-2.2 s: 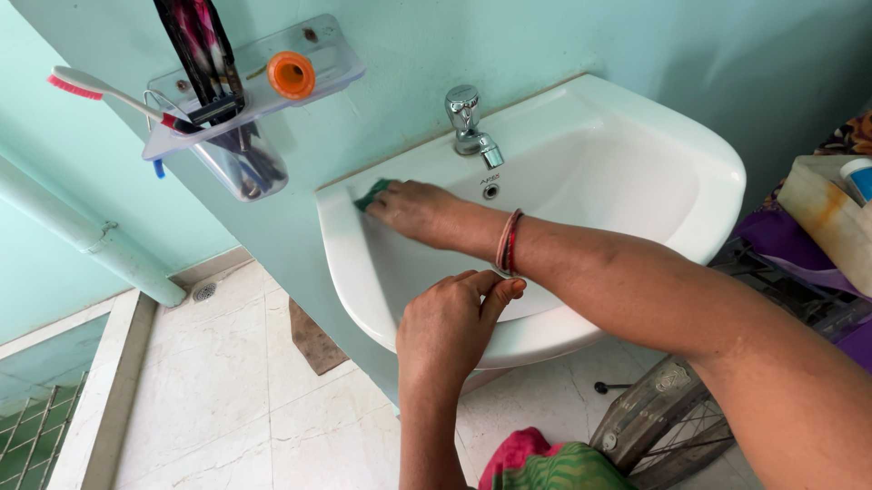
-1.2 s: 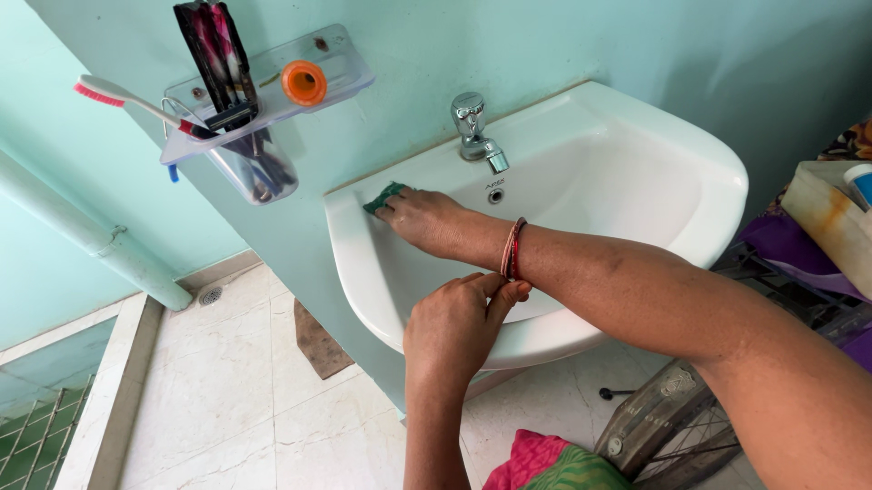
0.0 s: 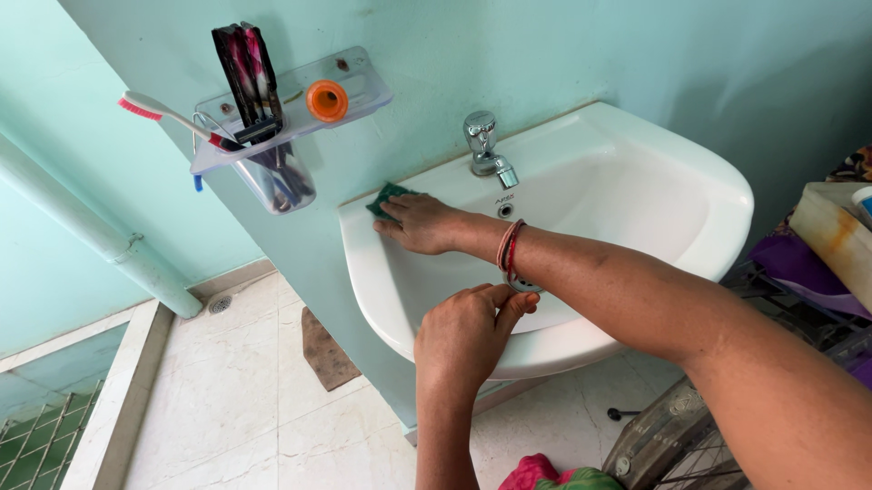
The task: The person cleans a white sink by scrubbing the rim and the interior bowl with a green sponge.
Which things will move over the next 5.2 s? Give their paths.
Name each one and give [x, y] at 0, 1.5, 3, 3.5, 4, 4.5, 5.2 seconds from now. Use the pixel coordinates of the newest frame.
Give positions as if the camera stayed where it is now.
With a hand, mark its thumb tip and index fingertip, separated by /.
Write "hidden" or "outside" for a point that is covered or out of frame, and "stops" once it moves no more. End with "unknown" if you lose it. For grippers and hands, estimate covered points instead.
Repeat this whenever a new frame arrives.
green scrub sponge: [388, 203] [361, 264] [492, 190] [432, 188] [389, 219] [375, 255] [360, 267]
right hand: [379, 228]/[387, 205] [368, 266]/[351, 270] [505, 246]/[490, 214] [453, 234]/[423, 190] [426, 234]/[389, 216] [383, 263]/[365, 259] [369, 275]/[356, 269]

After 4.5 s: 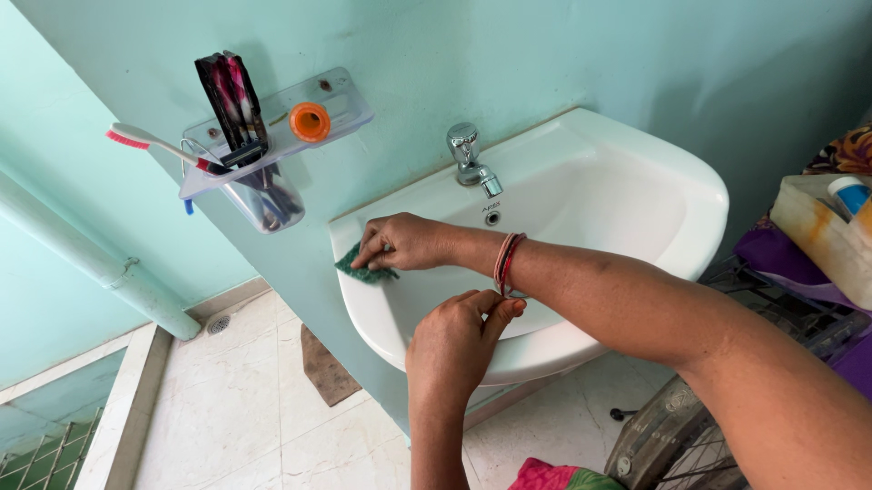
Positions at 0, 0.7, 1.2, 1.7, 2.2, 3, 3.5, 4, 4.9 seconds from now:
green scrub sponge: [364, 265] [350, 278] [363, 225] [467, 187] [370, 234] [411, 326] [409, 281] [423, 294] [448, 318]
orange toothbrush with round base: [309, 122] [309, 122] [309, 122] [309, 122] [309, 122] [309, 122] [309, 122] [309, 122] [316, 73]
left hand: [523, 304]/[502, 322] [515, 306]/[502, 316] [516, 302]/[503, 317] [518, 301]/[504, 319] [519, 306]/[504, 317] [527, 309]/[505, 318] [529, 307]/[505, 322] [485, 271]/[469, 256] [312, 83]/[286, 64]
right hand: [372, 273]/[354, 271] [358, 286]/[345, 281] [406, 233]/[359, 224] [462, 227]/[456, 211] [405, 254]/[383, 238] [448, 333]/[438, 335] [412, 283]/[405, 275] [440, 309]/[438, 304] [444, 325]/[432, 315]

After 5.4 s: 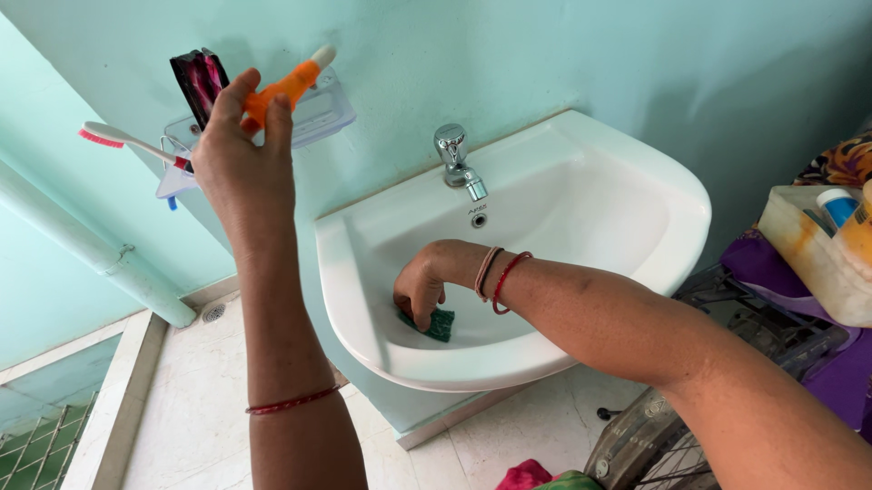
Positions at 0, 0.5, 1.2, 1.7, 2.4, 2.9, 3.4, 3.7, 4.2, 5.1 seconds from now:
green scrub sponge: [432, 323] [428, 325] [376, 311] [320, 248] [352, 232] [417, 190] [474, 200] [384, 221] [347, 230] [352, 317]
orange toothbrush with round base: [286, 88] [298, 123] [311, 124] stops
left hand: [280, 95]/[251, 73] [317, 119]/[281, 98] [368, 210]/[344, 188] [425, 252]/[405, 226] [450, 257]/[424, 222] [467, 278]/[435, 239] [477, 281]/[434, 234] [478, 277]/[430, 232] [468, 272]/[425, 230] [490, 286]/[440, 229]
right hand: [427, 329]/[417, 317] [422, 324]/[416, 319] [356, 309]/[343, 291] [350, 298]/[345, 282] [371, 278]/[355, 247] [390, 227]/[425, 199] [445, 241]/[451, 235] [402, 253]/[391, 221] [379, 297]/[366, 277] [368, 327]/[363, 322]

